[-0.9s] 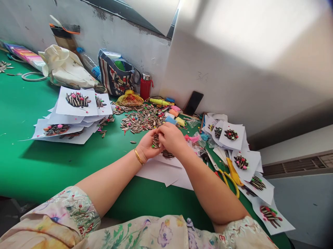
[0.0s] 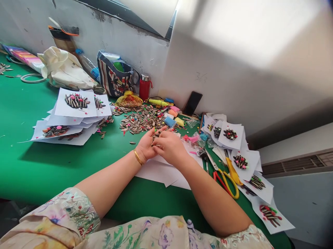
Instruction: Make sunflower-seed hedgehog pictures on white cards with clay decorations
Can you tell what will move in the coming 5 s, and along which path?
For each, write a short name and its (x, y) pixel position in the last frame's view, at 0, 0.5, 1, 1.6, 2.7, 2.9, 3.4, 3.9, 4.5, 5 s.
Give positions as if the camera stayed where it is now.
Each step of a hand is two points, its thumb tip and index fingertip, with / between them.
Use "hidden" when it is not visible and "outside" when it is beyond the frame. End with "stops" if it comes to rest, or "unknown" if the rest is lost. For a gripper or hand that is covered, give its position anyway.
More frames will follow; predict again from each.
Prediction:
handful of sunflower seeds: (157, 135) (157, 139) (157, 134) (156, 134) (157, 135) (157, 135) (157, 135) (156, 134) (135, 123) hidden
left hand: (156, 128)/(167, 126) (156, 130)/(164, 130) (153, 127)/(162, 125) (152, 127)/(160, 125) (153, 127)/(161, 125) (152, 127)/(161, 125) (152, 127)/(161, 125) (153, 128)/(160, 125) (131, 113)/(138, 119) (143, 114)/(142, 114)
right hand: (156, 145)/(154, 145) (160, 133)/(157, 134) (179, 145)/(178, 144) (181, 152)/(177, 151) (178, 152)/(174, 152) (177, 152)/(174, 152) (176, 152)/(173, 153) (179, 149)/(175, 149) stops

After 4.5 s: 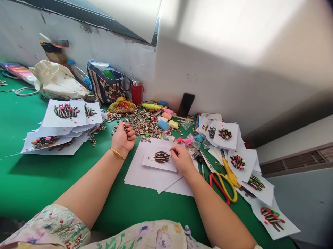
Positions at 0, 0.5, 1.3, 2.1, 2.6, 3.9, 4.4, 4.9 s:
left hand: (122, 120)/(128, 126) (134, 120)/(134, 120) (140, 122)/(139, 123) (140, 115)/(140, 116) (147, 127)/(148, 126) (158, 127)/(154, 132) (167, 150)/(159, 155) (152, 146)/(152, 149)
right hand: (173, 152)/(170, 152) (173, 151)/(169, 152) (172, 152)/(169, 152) (173, 152)/(169, 153) (172, 152)/(169, 153) (173, 151)/(169, 150) (166, 158)/(161, 156) (176, 156)/(173, 158)

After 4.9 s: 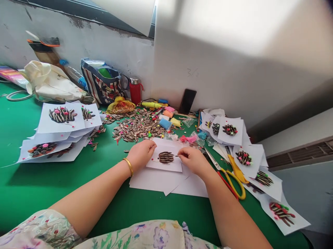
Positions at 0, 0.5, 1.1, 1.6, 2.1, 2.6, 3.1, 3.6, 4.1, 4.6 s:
small pinch of sunflower seeds: hidden hidden hidden (155, 148) (162, 158) (163, 160) (162, 161) hidden hidden hidden
left hand: (155, 146)/(155, 149) (156, 149)/(157, 151) (155, 140)/(159, 142) (151, 136)/(163, 140) (157, 141)/(174, 152) (159, 143)/(176, 155) (160, 143)/(175, 156) (171, 158)/(165, 164) (158, 142)/(158, 146) (158, 143)/(158, 147)
right hand: (181, 155)/(178, 158) (177, 156)/(174, 157) (175, 156)/(172, 158) (174, 154)/(171, 155) (167, 160)/(164, 161) (167, 162)/(165, 164) (168, 165)/(167, 166) (169, 162)/(169, 163) (180, 158)/(177, 159) (178, 157)/(174, 158)

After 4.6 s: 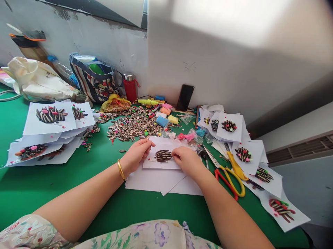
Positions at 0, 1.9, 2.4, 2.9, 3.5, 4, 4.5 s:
bag of pink clay: (190, 136) (190, 136) (190, 136) (190, 136) (190, 136) (185, 136) (183, 133)
left hand: (154, 143)/(154, 146) (156, 135)/(152, 140) (160, 158)/(160, 146) (154, 170)/(158, 147) (156, 140)/(148, 151) (158, 145)/(150, 155) (162, 142)/(158, 152)

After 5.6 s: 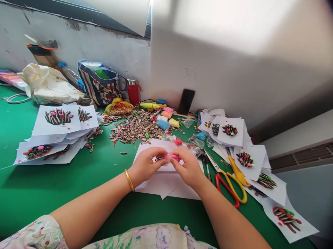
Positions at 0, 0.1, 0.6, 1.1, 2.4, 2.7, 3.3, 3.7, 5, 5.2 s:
bag of pink clay: (172, 158) (172, 159) (173, 160) (172, 163) (187, 149) stops
clear bag of brown clay: hidden hidden hidden hidden hidden (200, 150) (200, 150) (200, 150) (188, 138) (181, 144)
left hand: (168, 160)/(168, 157) (169, 161)/(168, 158) (168, 160)/(167, 161) (168, 162)/(169, 161) (160, 144)/(160, 148) (171, 160)/(169, 163) (171, 161)/(169, 165) (169, 156)/(168, 161) (156, 146)/(158, 146) (155, 146)/(157, 147)
right hand: (172, 158)/(169, 158) (171, 159)/(169, 160) (172, 161)/(171, 160) (172, 161)/(172, 160) (185, 149)/(183, 145) (170, 162)/(166, 161) (168, 163)/(164, 162) (169, 163)/(162, 156) (195, 144)/(191, 139) (188, 148)/(182, 143)

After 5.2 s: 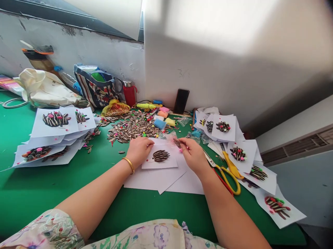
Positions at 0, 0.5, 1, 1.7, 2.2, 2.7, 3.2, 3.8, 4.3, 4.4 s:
clear bag of brown clay: (176, 142) (176, 138) (166, 136) stops
clear bag of black clay: hidden hidden (195, 144) (187, 139) (162, 158) (163, 152) stops
left hand: (152, 145)/(154, 146) (152, 146)/(153, 147) (152, 143)/(152, 145) (152, 144)/(154, 143) (163, 152)/(163, 152) (162, 148)/(160, 149) (157, 144)/(157, 147) stops
right hand: (182, 145)/(177, 141) (186, 143)/(184, 139) (200, 139)/(199, 139) (192, 137)/(189, 133) (166, 156)/(168, 145) (168, 153)/(166, 143) (177, 108)/(185, 106) (174, 104)/(185, 103) (178, 104)/(186, 105) (179, 107)/(185, 107)

